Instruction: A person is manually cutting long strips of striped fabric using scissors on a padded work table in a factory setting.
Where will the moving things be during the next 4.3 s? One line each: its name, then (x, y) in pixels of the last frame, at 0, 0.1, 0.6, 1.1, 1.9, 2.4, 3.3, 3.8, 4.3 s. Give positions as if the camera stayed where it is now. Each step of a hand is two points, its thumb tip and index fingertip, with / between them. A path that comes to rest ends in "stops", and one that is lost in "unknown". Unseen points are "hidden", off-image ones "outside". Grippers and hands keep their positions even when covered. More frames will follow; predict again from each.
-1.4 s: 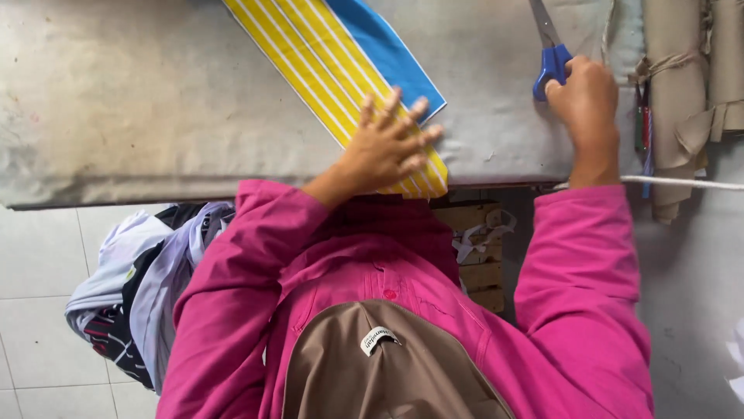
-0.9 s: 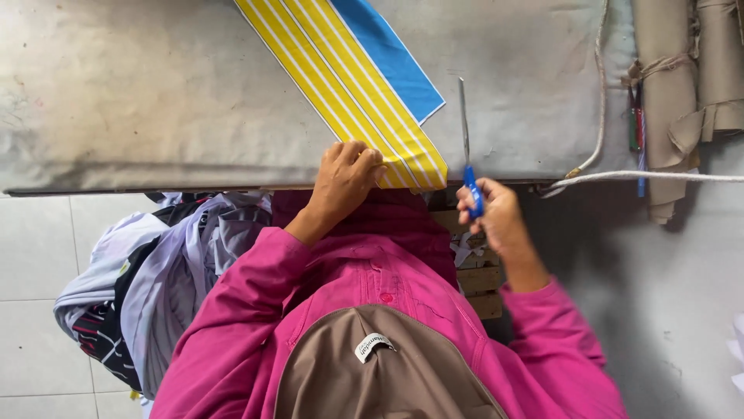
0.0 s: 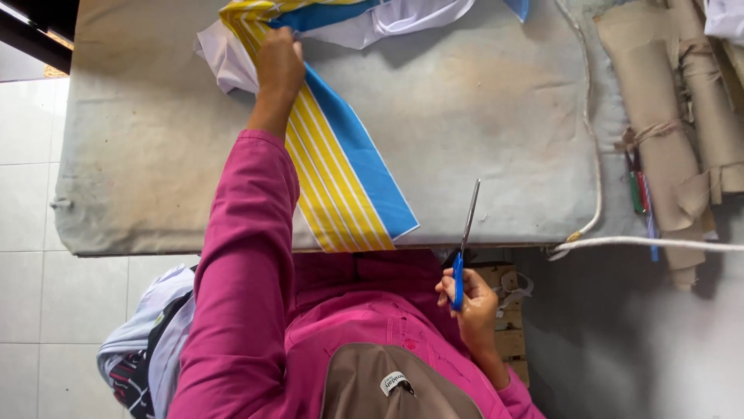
blue-handled scissors: (463, 247) (467, 247) (481, 246) (497, 234) (417, 237) (407, 250) (405, 294) (406, 294) (400, 285)
yellow striped and blue fabric: (322, 134) (322, 131) (325, 136) (337, 139) (362, 148) (349, 169) stops
left hand: (300, 44)/(294, 42) (295, 45)/(277, 37) (292, 17)/(291, 9) unknown
right hand: (446, 279)/(444, 275) (450, 278)/(449, 274) (464, 276)/(462, 272) (475, 263)/(475, 260) (409, 268)/(410, 270) (403, 276)/(400, 282) (404, 324)/(403, 328) (404, 326)/(408, 333) (401, 324)/(403, 325)

